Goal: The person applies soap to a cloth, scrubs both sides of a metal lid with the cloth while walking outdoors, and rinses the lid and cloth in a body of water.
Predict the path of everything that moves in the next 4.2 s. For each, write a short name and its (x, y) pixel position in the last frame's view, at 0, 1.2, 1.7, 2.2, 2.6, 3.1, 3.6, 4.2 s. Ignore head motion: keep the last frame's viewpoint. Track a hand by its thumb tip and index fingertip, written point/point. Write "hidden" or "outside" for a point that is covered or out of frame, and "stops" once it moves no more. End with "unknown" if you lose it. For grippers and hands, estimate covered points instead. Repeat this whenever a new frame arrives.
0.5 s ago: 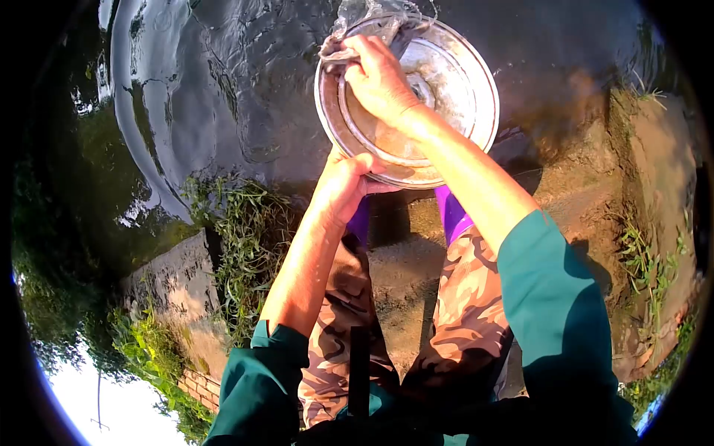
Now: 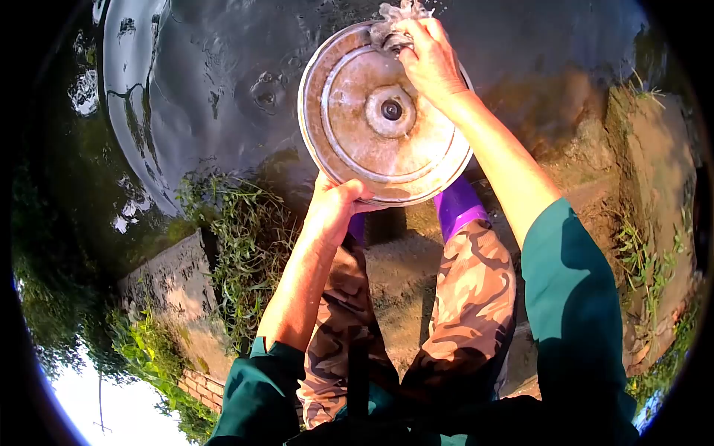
round metal lid: (388, 111) (338, 4) (353, 8) (350, 23) (347, 17) (341, 19) (328, 23) (236, 55)
gray wash cloth: (397, 28) hidden (417, 24) (413, 35) (363, 56) (368, 56) (387, 41) (447, 24)
left hand: (361, 187)/(359, 157) (366, 16)/(377, 11) (328, 46)/(329, 44) (322, 71)/(323, 65) (339, 71)/(335, 66) (320, 61)/(317, 58) (271, 52)/(271, 46) (193, 97)/(196, 98)
right hand: (405, 52)/(395, 32) (392, 4)/(390, 0) (416, 11)/(435, 2) (412, 26)/(421, 13) (369, 61)/(377, 58) (369, 61)/(376, 56) (391, 43)/(394, 30) (472, 6)/outside

